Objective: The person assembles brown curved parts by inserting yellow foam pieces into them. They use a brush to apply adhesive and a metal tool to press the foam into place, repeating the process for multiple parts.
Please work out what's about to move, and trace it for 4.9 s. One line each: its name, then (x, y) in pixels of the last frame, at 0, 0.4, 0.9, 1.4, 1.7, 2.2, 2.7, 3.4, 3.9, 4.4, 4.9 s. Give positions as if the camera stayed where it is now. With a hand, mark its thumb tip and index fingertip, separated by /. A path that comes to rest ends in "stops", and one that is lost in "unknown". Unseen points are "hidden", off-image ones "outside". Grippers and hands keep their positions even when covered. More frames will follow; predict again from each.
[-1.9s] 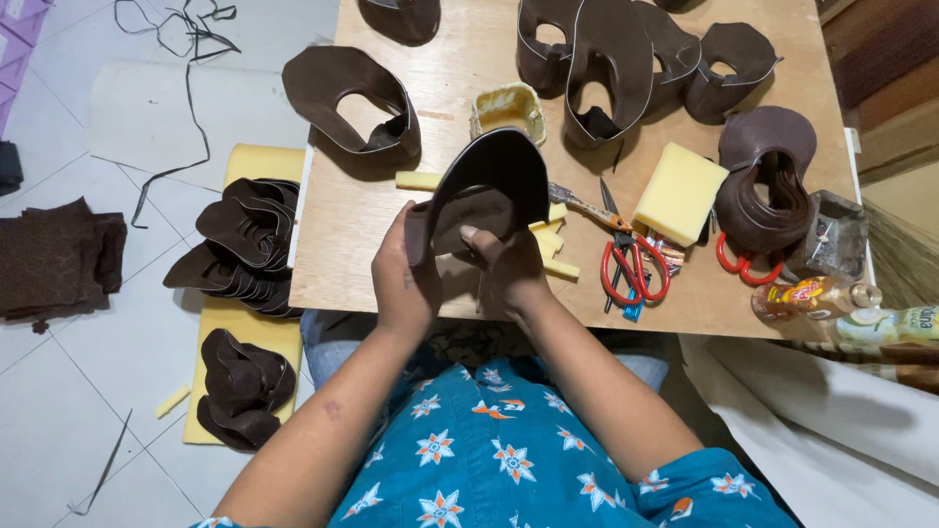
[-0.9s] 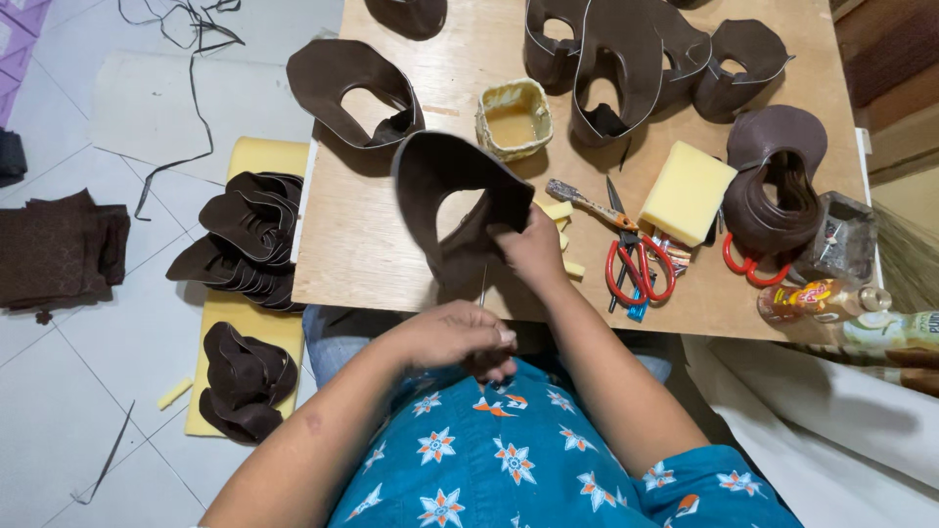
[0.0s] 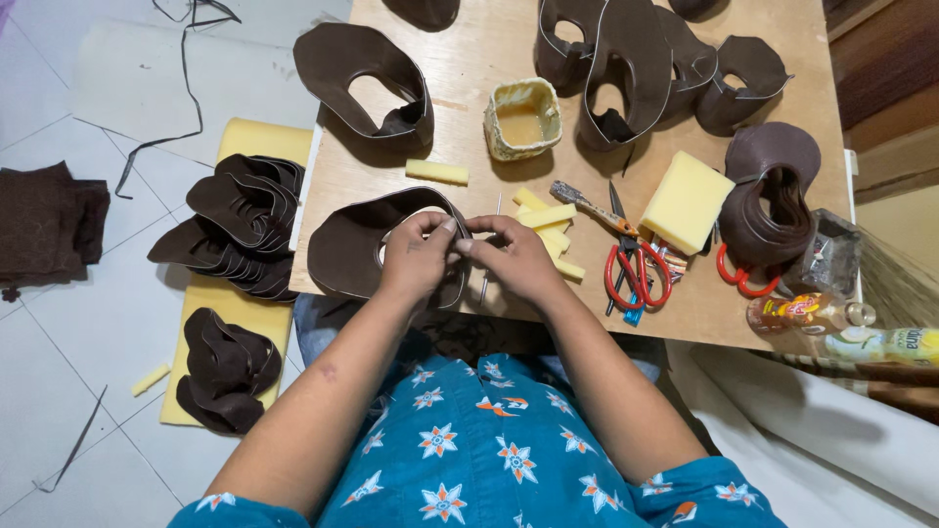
thin metal rod tool: (489, 264) (489, 264) (489, 251) (480, 232) (528, 212) (491, 217) (492, 223) (495, 228) (487, 233) (497, 229) (541, 225)
right hand: (465, 247)/(467, 230) (484, 223)/(486, 220) (495, 252)/(509, 233) (487, 255)/(499, 236) (524, 210)/(528, 208) (493, 214)/(497, 213) (487, 224)/(490, 219) (491, 226)/(495, 223) (482, 232)/(484, 224) (493, 230)/(497, 222) (539, 218)/(539, 222)

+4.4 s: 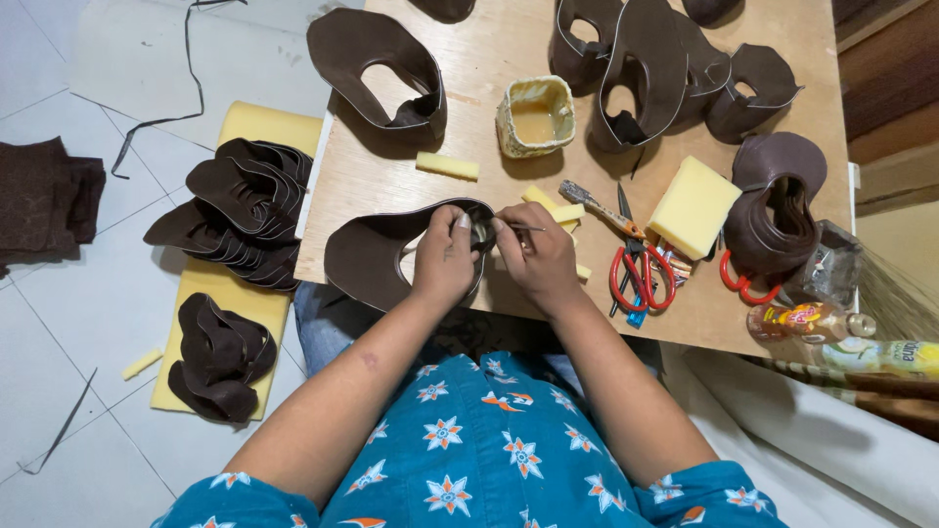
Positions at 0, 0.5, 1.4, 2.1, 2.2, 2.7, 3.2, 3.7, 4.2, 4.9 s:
brown leather shoe upper: (379, 257) (378, 257) (380, 257) (449, 296) (460, 289) (448, 309) (452, 310) (448, 310) (449, 303) (416, 271)
thin metal rod tool: (514, 226) (554, 224) (503, 206) (479, 208) (474, 206) (470, 220) (470, 212) (474, 221) (506, 209) (512, 218)
left hand: (466, 216)/(471, 221) (470, 218)/(471, 222) (471, 239)/(465, 233) (453, 222)/(454, 212) (445, 226)/(452, 221) (451, 244)/(449, 238) (443, 241)/(449, 227) (465, 248)/(454, 240) (429, 224)/(431, 213) (476, 230)/(477, 245)
right hand: (499, 227)/(503, 219) (545, 217)/(544, 221) (479, 221)/(489, 222) (489, 227)/(485, 212) (490, 228)/(488, 211) (472, 250)/(480, 236) (471, 233)/(484, 228) (474, 244)/(482, 232) (500, 242)/(496, 228) (494, 234)/(489, 238)

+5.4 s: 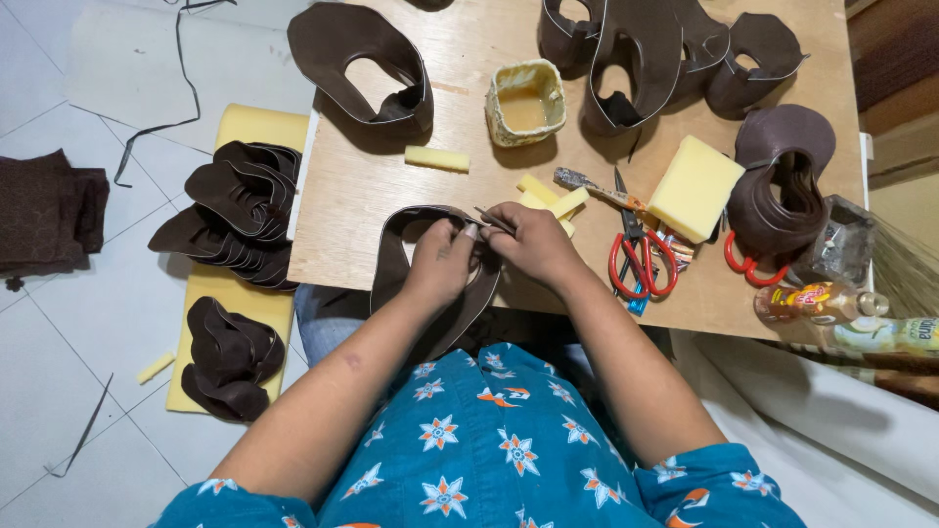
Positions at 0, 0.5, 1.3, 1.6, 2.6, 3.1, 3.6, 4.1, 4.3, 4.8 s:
brown leather shoe upper: (418, 271) (441, 288) (449, 283) (447, 280) (417, 260) (392, 247) (387, 243) stops
thin metal rod tool: (494, 220) (494, 208) (558, 203) (537, 224) (535, 220) (526, 224) (522, 227) (528, 224) (519, 240) (520, 253)
left hand: (474, 230)/(474, 240) (478, 242)/(478, 254) (485, 229)/(479, 230) (483, 227)/(477, 223) (478, 229)/(467, 220) (476, 228)/(473, 214) (472, 231)/(467, 204) (469, 229)/(460, 196) (464, 233)/(463, 201) (465, 237)/(460, 204)
right hand: (488, 235)/(488, 224) (490, 224)/(493, 218) (533, 215)/(520, 206) (509, 229)/(502, 221) (510, 225)/(507, 215) (505, 230)/(500, 221) (500, 232)/(495, 222) (506, 233)/(503, 221) (499, 245)/(494, 232) (498, 252)/(494, 241)

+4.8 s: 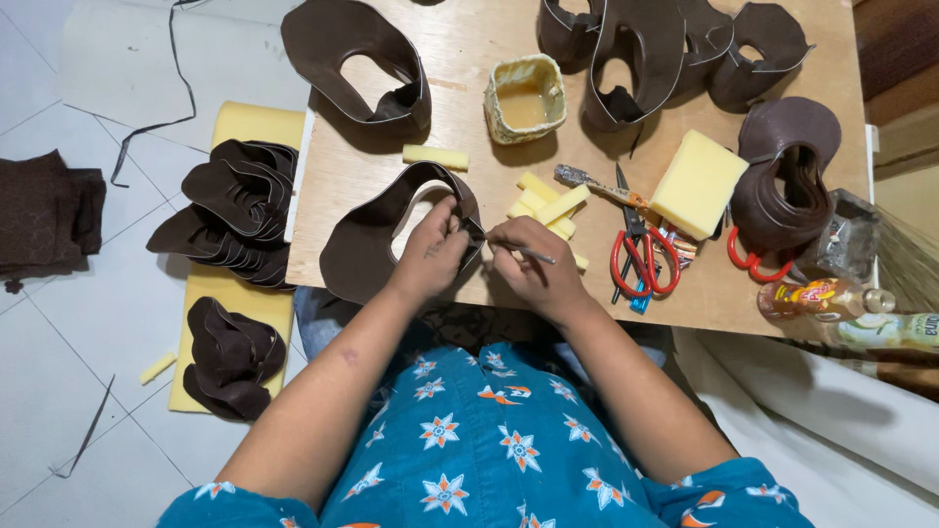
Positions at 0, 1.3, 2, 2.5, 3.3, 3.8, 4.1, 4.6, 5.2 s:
brown leather shoe upper: (381, 239) (379, 246) (377, 243) (378, 243) (425, 257) (448, 272) (509, 111) (525, 154) (523, 180)
thin metal rod tool: (521, 251) (525, 258) (520, 272) (539, 252) (544, 219) (531, 194) (591, 175) (608, 192) (493, 235)
left hand: (465, 234)/(460, 201) (472, 240)/(467, 209) (470, 242)/(466, 205) (462, 219)/(447, 212) (463, 217)/(457, 241) (496, 238)/(483, 248) (549, 283)/(521, 275) (454, 191)/(463, 177) (465, 195)/(462, 177)
right hand: (498, 250)/(494, 239) (501, 254)/(493, 244) (498, 262)/(493, 250) (510, 246)/(502, 238) (538, 217)/(528, 202) (504, 225)/(511, 226) (524, 192)/(526, 201) (509, 190)/(511, 188) (494, 201)/(490, 197)

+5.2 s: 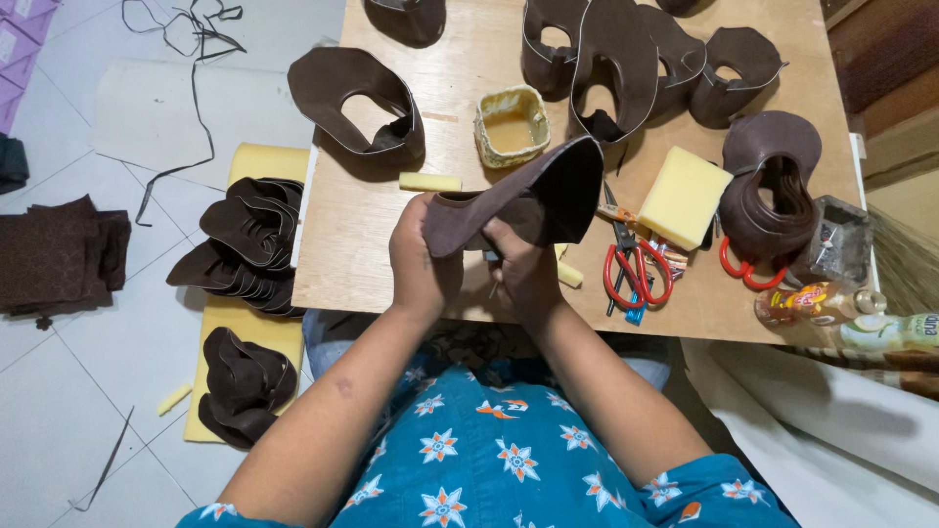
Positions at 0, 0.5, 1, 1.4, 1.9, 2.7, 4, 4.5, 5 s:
brown leather shoe upper: (516, 201) (511, 216) (515, 207) (514, 187) (507, 195) (495, 215) (523, 260) (566, 226) (569, 308)
thin metal rod tool: (491, 255) (492, 263) (476, 260) (481, 260) (487, 260) (469, 266) (534, 182) (539, 193) (545, 205)
left hand: (461, 217)/(458, 200) (452, 229)/(443, 205) (451, 232)/(450, 231) (464, 230)/(465, 236) (453, 231)/(460, 233) (471, 252)/(459, 226) (463, 243)/(463, 231) (481, 268)/(487, 254) (487, 258)/(481, 262)
right hand: (490, 222)/(487, 219) (492, 230)/(484, 232) (506, 223)/(501, 221) (492, 231)/(485, 223) (491, 224)/(492, 216) (494, 228)/(494, 237) (489, 242)/(490, 232) (499, 240)/(496, 223) (498, 235)/(495, 241)

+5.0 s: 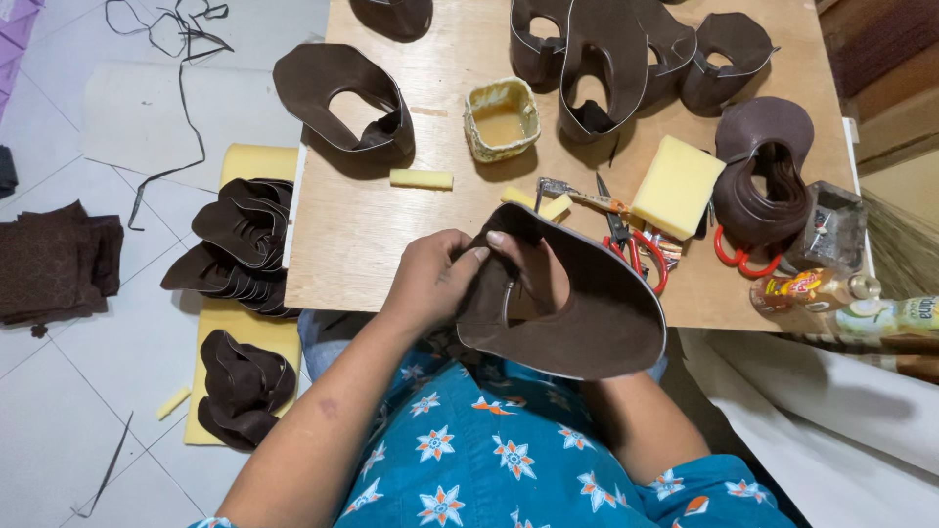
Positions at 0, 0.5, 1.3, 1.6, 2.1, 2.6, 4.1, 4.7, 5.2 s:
brown leather shoe upper: (565, 301) (565, 283) (517, 321) (483, 323) (510, 227) (442, 209) (448, 174) (455, 191) (490, 182)
thin metal rod tool: (538, 198) (567, 184) (514, 209) (537, 198) (584, 174) (534, 200) (573, 238) stops
left hand: (481, 253)/(476, 258) (479, 272)/(484, 275) (474, 255)/(475, 237) (474, 246)/(474, 233) (391, 189)/(406, 181) (437, 225)/(441, 189) (445, 235)/(472, 251) (432, 224)/(448, 230) (469, 230)/(488, 222)
right hand: (491, 229)/(489, 236) (514, 230)/(502, 233) (488, 255)/(490, 243) (482, 291)/(478, 265) (543, 192)/(555, 175) (533, 217)/(540, 200) (531, 263)/(504, 271) (557, 221)/(524, 227) (474, 310)/(467, 281)

